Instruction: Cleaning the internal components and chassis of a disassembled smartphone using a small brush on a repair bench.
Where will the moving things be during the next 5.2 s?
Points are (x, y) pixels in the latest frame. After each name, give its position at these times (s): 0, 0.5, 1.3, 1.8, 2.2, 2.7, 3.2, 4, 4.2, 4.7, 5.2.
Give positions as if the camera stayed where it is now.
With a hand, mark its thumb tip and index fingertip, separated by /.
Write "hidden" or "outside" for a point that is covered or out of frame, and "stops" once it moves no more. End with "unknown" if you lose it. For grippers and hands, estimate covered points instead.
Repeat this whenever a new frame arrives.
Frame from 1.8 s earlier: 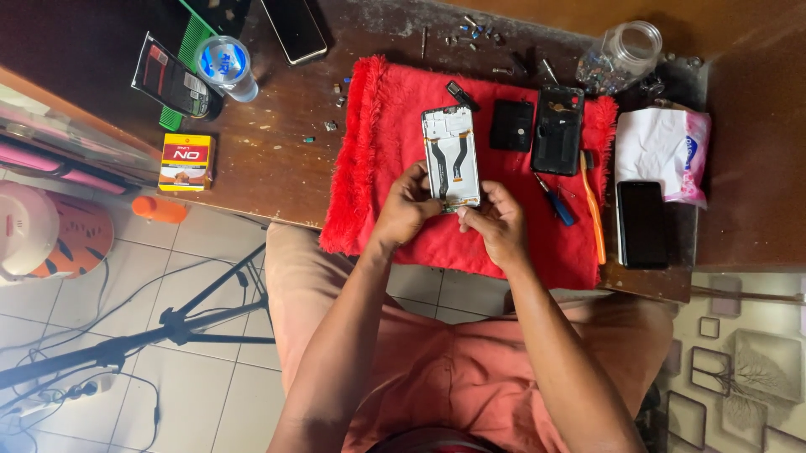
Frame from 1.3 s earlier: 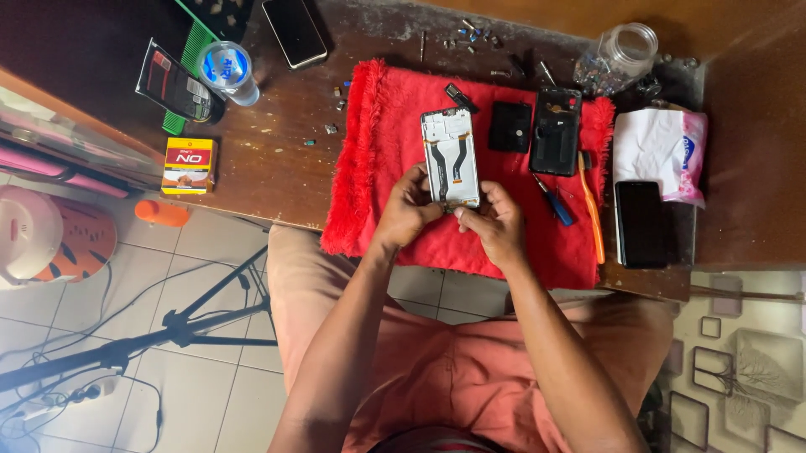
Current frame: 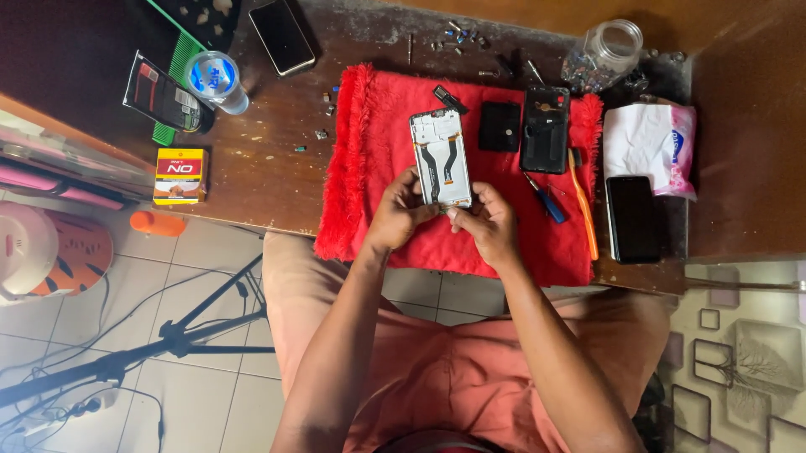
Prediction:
opened smartphone chassis: (441, 160) (441, 159) (442, 161) (440, 159) (440, 159) (441, 163) (438, 160) (423, 152) (421, 154) (411, 150) (391, 146)
left hand: (443, 210)/(438, 172) (442, 210)/(436, 169) (447, 217)/(438, 163) (443, 211)/(437, 167) (445, 211)/(438, 165) (442, 206)/(437, 168) (445, 207)/(438, 167) (435, 201)/(419, 159) (437, 201)/(420, 158) (431, 195)/(412, 163) (414, 185)/(392, 164)
right hand: (451, 213)/(461, 191) (459, 209)/(467, 187) (461, 205)/(465, 188) (462, 206)/(465, 186) (463, 207)/(466, 186) (463, 208)/(471, 170) (463, 206)/(471, 174) (558, 195)/(555, 189) (575, 193)/(575, 187) (607, 201)/(609, 194) (555, 179)/(556, 172)

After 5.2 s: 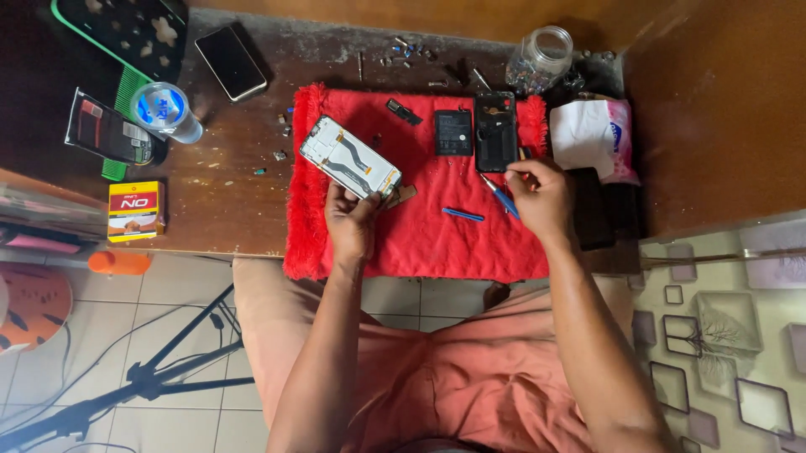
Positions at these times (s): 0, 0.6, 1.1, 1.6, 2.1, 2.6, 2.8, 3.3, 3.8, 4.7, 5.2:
opened smartphone chassis: (350, 160) (354, 172) (349, 184) stops
small black speaker module: (404, 112) (401, 111) (409, 111) (448, 138) (442, 205) (426, 206) (427, 200) (434, 199) (436, 208) (418, 196) (413, 203)
orange toothbrush: (524, 156) (524, 156) (524, 156) (524, 156) (524, 156) (524, 156) (539, 191) (539, 184) (480, 214) (477, 233) (476, 237)
left hand: (376, 195)/(352, 177) (372, 207)/(354, 174) (358, 215)/(347, 200) (353, 208)/(324, 182) (438, 201)/(437, 198) (421, 203)/(418, 189) (425, 203)/(423, 185) (433, 216)/(426, 177) (434, 222)/(440, 199) (416, 209)/(420, 190) (413, 191)/(418, 195)
right hand: (509, 177)/(509, 170) (414, 120)/(418, 114) (412, 116)/(415, 112) (455, 149)/(459, 142) (446, 218)/(449, 209) (514, 200)/(520, 191) (543, 192)/(560, 181) (539, 194)/(543, 187) (475, 217)/(478, 214) (476, 235)/(475, 229) (472, 238)/(473, 233)

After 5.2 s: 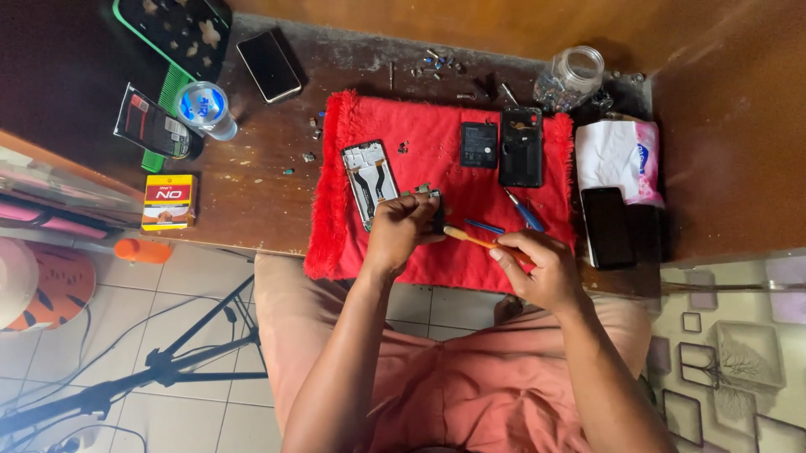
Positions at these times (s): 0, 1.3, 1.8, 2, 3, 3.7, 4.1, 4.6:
opened smartphone chassis: (371, 184) (371, 184) (371, 184) (371, 184) (371, 184) (373, 183) (379, 185) (424, 195)
small black speaker module: (437, 211) (431, 212) (434, 215) (432, 216) (441, 230) (450, 224) (452, 224) (476, 222)
orange toothbrush: (497, 249) (480, 255) (497, 241) (506, 249) (555, 204) stops
left hand: (438, 200)/(442, 204) (429, 190)/(436, 199) (432, 197)/(439, 205) (424, 198)/(434, 208) (443, 217)/(441, 215) (379, 197)/(344, 183) (389, 191)/(380, 188) (424, 200)/(422, 180)
right hand: (493, 250)/(494, 245) (478, 257)/(478, 253) (489, 249)/(490, 243) (502, 252)/(505, 246) (466, 231)/(472, 215) (448, 233)/(454, 220) (452, 235)/(458, 216) (478, 237)/(484, 217)

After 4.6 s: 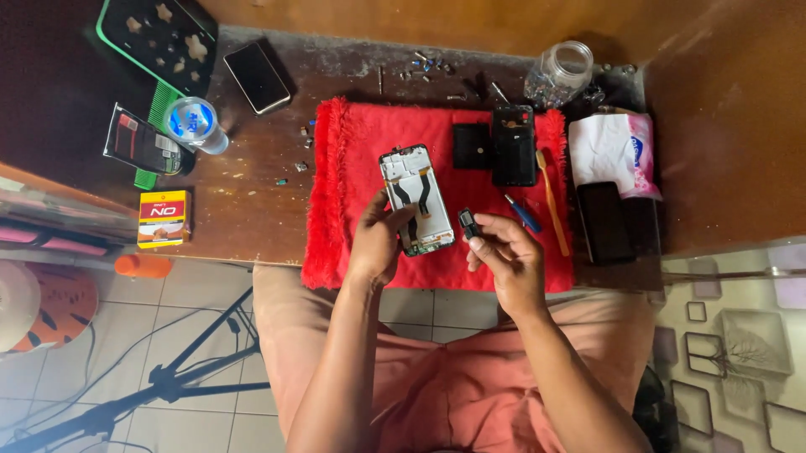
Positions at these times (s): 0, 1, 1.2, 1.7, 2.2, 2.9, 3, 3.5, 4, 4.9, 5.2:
opened smartphone chassis: (417, 200) (436, 216) (442, 220) (437, 208) (441, 212) (444, 212) (443, 211) (441, 213) (443, 206) (442, 198) (445, 195)
small black speaker module: (470, 225) (470, 246) (466, 244) (469, 230) (495, 227) (440, 262) (439, 261) (437, 262) (453, 258) (455, 248) (457, 247)
left hand: (416, 206)/(413, 185) (431, 212)/(434, 199) (455, 248)/(444, 207) (453, 248)/(434, 197) (418, 198)/(432, 189) (393, 187)/(435, 182) (393, 189)/(432, 184) (396, 190)/(429, 187) (449, 266)/(433, 181) (441, 257)/(427, 173) (441, 259)/(429, 178)
right hand: (473, 241)/(478, 220) (481, 240)/(481, 239) (477, 239)/(477, 241) (484, 240)/(489, 226) (496, 227)/(500, 220) (449, 254)/(440, 257) (449, 254)/(439, 255) (435, 272)/(431, 258) (445, 266)/(439, 241) (469, 239)/(475, 231) (469, 237)/(474, 233)

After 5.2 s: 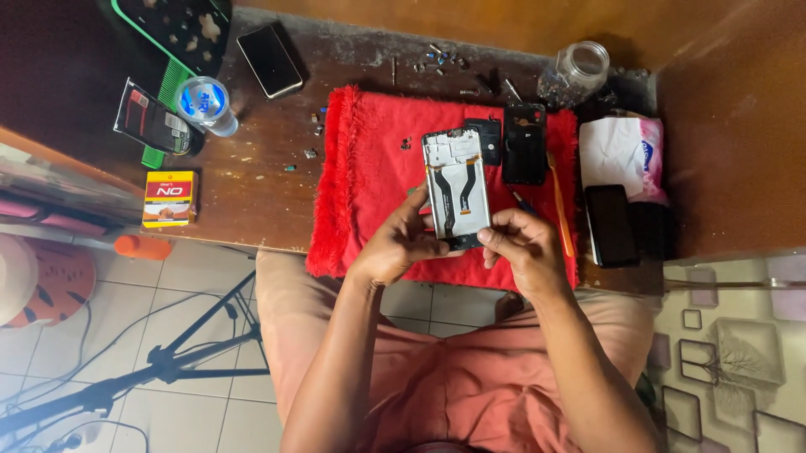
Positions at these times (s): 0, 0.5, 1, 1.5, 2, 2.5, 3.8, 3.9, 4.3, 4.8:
opened smartphone chassis: (457, 189) (456, 188) (435, 185) (375, 160) (398, 168) (378, 166) (373, 171) stops
small black speaker module: (466, 242) (462, 240) (451, 233) (405, 198) (421, 211) (408, 201) (396, 211) (396, 211) (397, 214) (402, 214)
blue-handled screwdriver: (525, 205) (525, 205) (525, 205) (529, 205) (524, 204) (529, 207) (511, 185) (509, 183) (510, 183) (448, 198)
left hand: (450, 252)/(441, 171) (453, 247)/(442, 164) (446, 240)/(438, 182) (393, 189)/(380, 169) (410, 196)/(401, 176) (402, 202)/(383, 180) (407, 205)/(374, 176) (407, 206)/(374, 176) (411, 207)/(374, 174) (414, 215)/(373, 171)
right hand: (478, 232)/(483, 228) (472, 235)/(480, 231) (463, 225)/(467, 225) (522, 203)/(526, 199) (524, 213)/(528, 204) (534, 214)/(536, 200) (516, 182)/(518, 180) (514, 182)/(516, 178) (516, 181)/(517, 178) (479, 194)/(473, 192)

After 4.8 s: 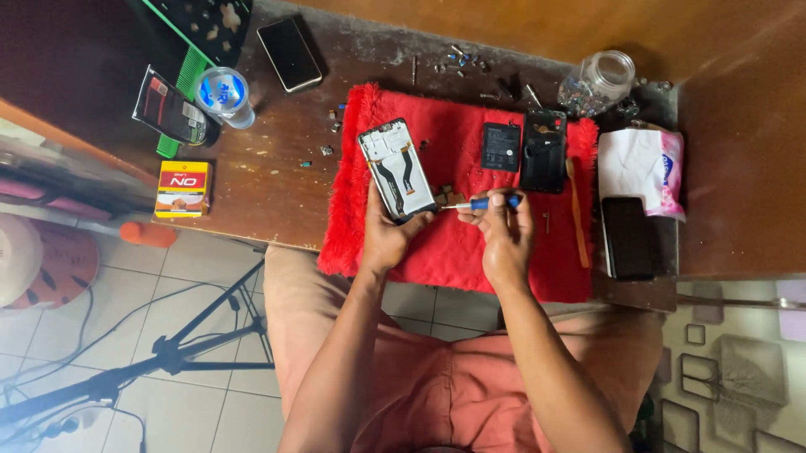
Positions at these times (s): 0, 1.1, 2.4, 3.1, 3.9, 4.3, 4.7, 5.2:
opened smartphone chassis: (397, 171) (396, 170) (390, 171) (394, 173) (409, 181) stops
blue-handled screwdriver: (482, 203) (469, 200) (458, 213) (466, 210) (472, 205) (465, 210) stops
left hand: (431, 216)/(391, 169) (433, 215)/(394, 167) (429, 213)/(384, 165) (428, 219)/(392, 168) (432, 213)/(421, 194) (435, 211)/(431, 203) stops
right hand: (500, 198)/(493, 195) (485, 194)/(485, 191) (465, 212)/(467, 205) (479, 204)/(475, 200) (489, 200)/(483, 199) (482, 205)/(479, 200) stops

